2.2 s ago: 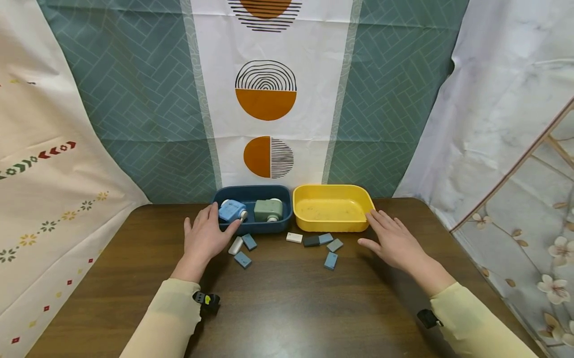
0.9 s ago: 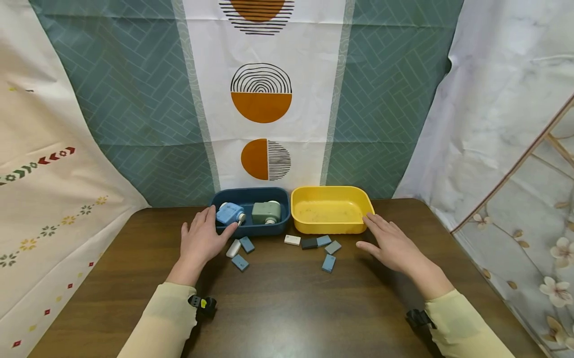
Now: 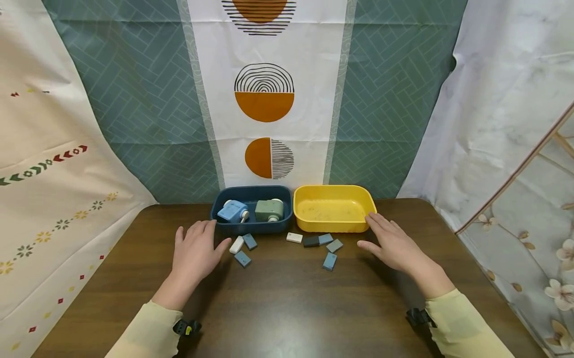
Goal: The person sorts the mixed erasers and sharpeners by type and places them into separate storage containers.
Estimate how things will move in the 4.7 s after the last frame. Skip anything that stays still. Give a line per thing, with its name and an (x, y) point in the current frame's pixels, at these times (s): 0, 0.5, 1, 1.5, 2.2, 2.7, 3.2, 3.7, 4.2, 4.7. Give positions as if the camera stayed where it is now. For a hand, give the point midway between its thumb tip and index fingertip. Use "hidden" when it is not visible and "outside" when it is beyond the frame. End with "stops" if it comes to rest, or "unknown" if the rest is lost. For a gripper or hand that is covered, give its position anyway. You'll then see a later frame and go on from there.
white eraser: (237, 245) (237, 245) (237, 244) (237, 244) (237, 244) (237, 244) (234, 244) (233, 240) (247, 231) (263, 223)
left hand: (219, 231) (224, 246) (228, 248) (230, 249) (229, 251) (227, 254) (223, 250) (221, 245) (237, 237) (252, 229)

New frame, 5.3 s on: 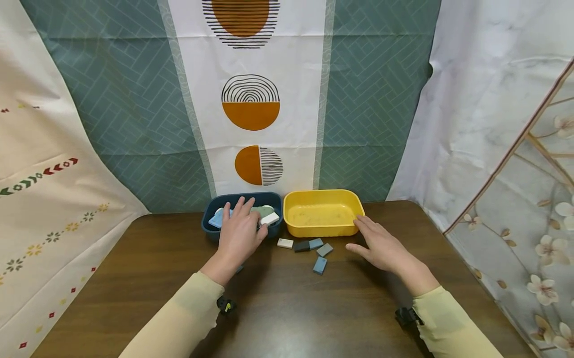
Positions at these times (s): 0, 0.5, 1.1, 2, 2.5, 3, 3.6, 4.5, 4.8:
white eraser: (268, 219) (285, 212) (297, 209) (303, 208) (306, 209) hidden hidden hidden hidden
left hand: (260, 224) (277, 217) (289, 213) (296, 213) (298, 212) (298, 208) (286, 206) (270, 211) (263, 213)

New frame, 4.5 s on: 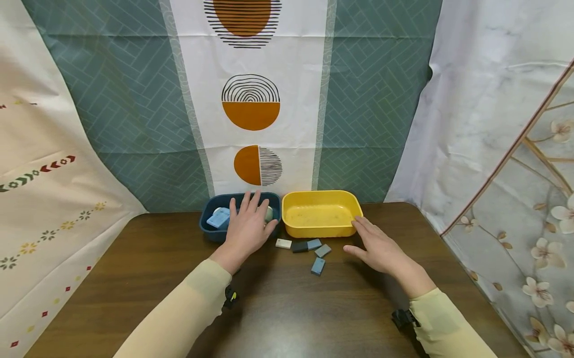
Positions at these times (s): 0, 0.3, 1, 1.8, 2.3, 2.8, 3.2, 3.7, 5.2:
blue eraser: (233, 266) (233, 266) (233, 266) (233, 266) (233, 266) (232, 265) (232, 265) (231, 266) (251, 244)
left hand: (269, 212) (262, 213) (242, 231) (229, 252) (228, 262) (226, 265) (227, 267) (226, 268) (245, 245)

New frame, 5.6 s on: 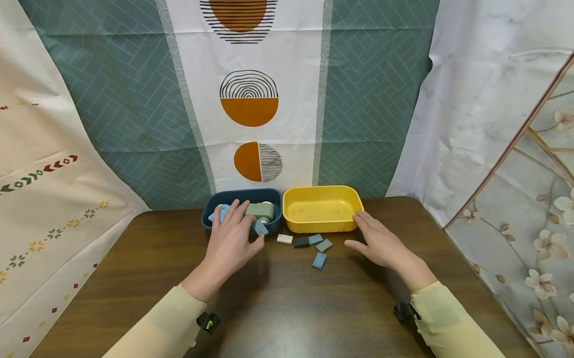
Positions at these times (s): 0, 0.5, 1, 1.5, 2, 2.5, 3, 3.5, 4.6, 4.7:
blue eraser: (260, 229) (269, 218) (280, 209) (290, 204) (296, 202) (297, 199) (299, 199) (296, 218) stops
left hand: (255, 230) (266, 220) (277, 211) (287, 206) (291, 205) (293, 201) (294, 201) (288, 199) (258, 214) (256, 216)

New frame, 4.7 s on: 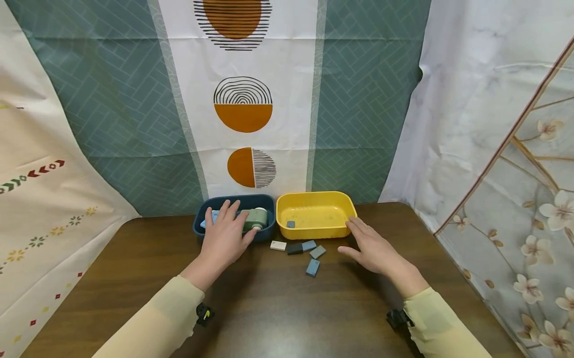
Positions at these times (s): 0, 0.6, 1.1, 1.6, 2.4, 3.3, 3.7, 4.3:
blue eraser: hidden (231, 255) (231, 255) (231, 255) (231, 255) (231, 255) (230, 256) (245, 239)
left hand: (249, 222) (225, 246) (221, 255) (223, 257) (223, 260) (225, 258) (223, 259) (237, 241)

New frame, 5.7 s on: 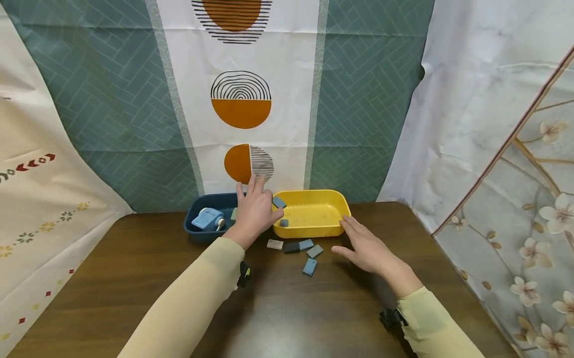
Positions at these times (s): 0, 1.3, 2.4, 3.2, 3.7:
blue eraser: (279, 203) (289, 199) (292, 216) stops
left hand: (272, 205) (283, 200) (287, 202) (277, 211) (274, 223)

